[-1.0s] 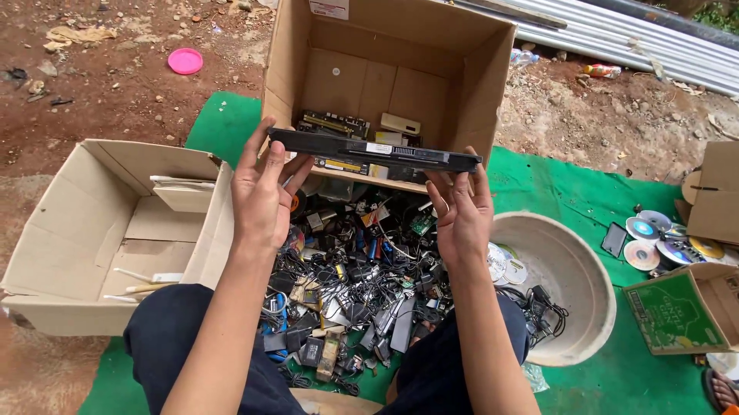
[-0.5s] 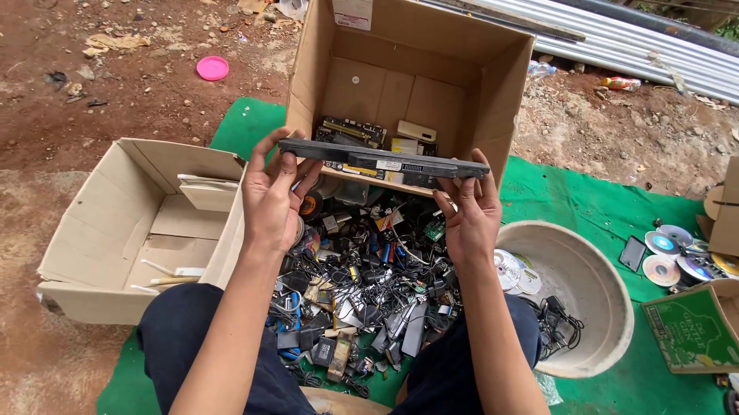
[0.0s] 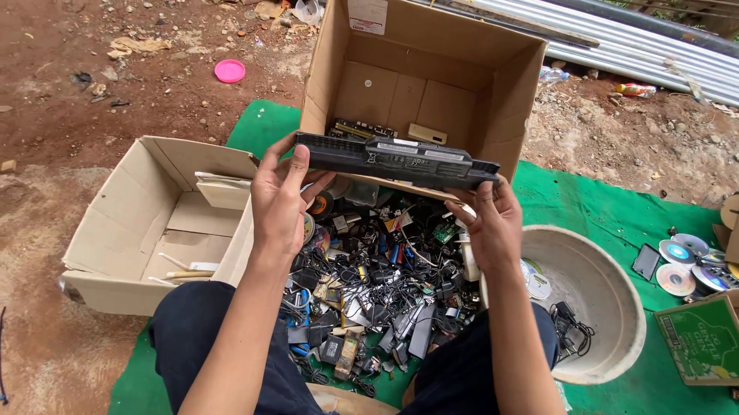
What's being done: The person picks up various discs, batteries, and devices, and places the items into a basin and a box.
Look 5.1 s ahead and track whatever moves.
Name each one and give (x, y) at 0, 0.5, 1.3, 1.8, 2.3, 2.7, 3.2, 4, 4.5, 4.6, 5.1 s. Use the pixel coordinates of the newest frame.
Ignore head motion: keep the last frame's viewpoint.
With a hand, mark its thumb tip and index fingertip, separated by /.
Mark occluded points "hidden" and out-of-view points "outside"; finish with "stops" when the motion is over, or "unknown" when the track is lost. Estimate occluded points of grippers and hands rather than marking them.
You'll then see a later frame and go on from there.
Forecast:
long black laptop battery with white label: (396, 163) (403, 163) (442, 176) (432, 182) (430, 175) stops
slim black laptop battery: (421, 331) (421, 331) (421, 331) (421, 331) (421, 331) (424, 328) (428, 317) (410, 212) (422, 185) stops
left hand: (303, 149)/(301, 135) (329, 156)/(316, 145) (327, 169)/(320, 157) (340, 168)/(335, 157) (345, 165)/(344, 156) (339, 162)/(338, 153) (342, 162)/(339, 156) (349, 165)/(371, 175) (366, 170)/(370, 160) (368, 168)/(370, 159) (368, 174)/(369, 165)
right hand: (487, 183)/(480, 176) (478, 171)/(473, 173) (473, 173)/(482, 178) (461, 184)/(460, 183) (396, 251)/(409, 260) (406, 339)/(433, 342) (409, 329)/(435, 329) (456, 212)/(435, 216) (474, 181)/(441, 187) (496, 168)/(442, 183) (527, 165)/(449, 182)

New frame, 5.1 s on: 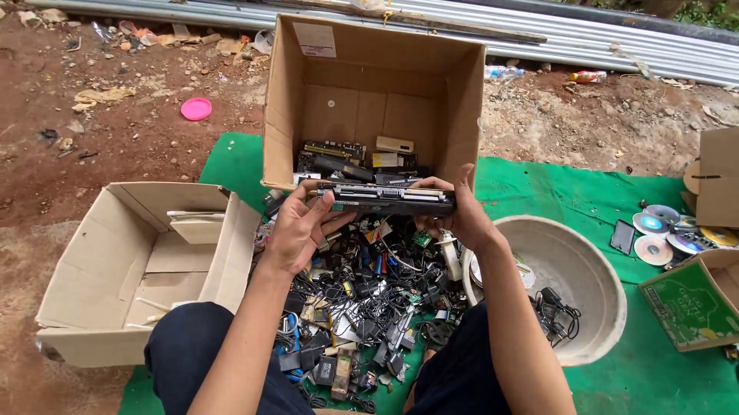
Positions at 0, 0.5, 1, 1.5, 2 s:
slim black laptop battery: (387, 199) (376, 203) (383, 206) (397, 184) (405, 184)
left hand: (328, 195)/(328, 186) (317, 194)/(317, 188) (344, 210)/(339, 194) (322, 218)/(318, 211) (316, 229)/(316, 224)
right hand: (475, 166)/(409, 191) (437, 188)/(406, 197) (413, 225)/(404, 212) (421, 195)/(414, 184) (424, 180)/(418, 175)

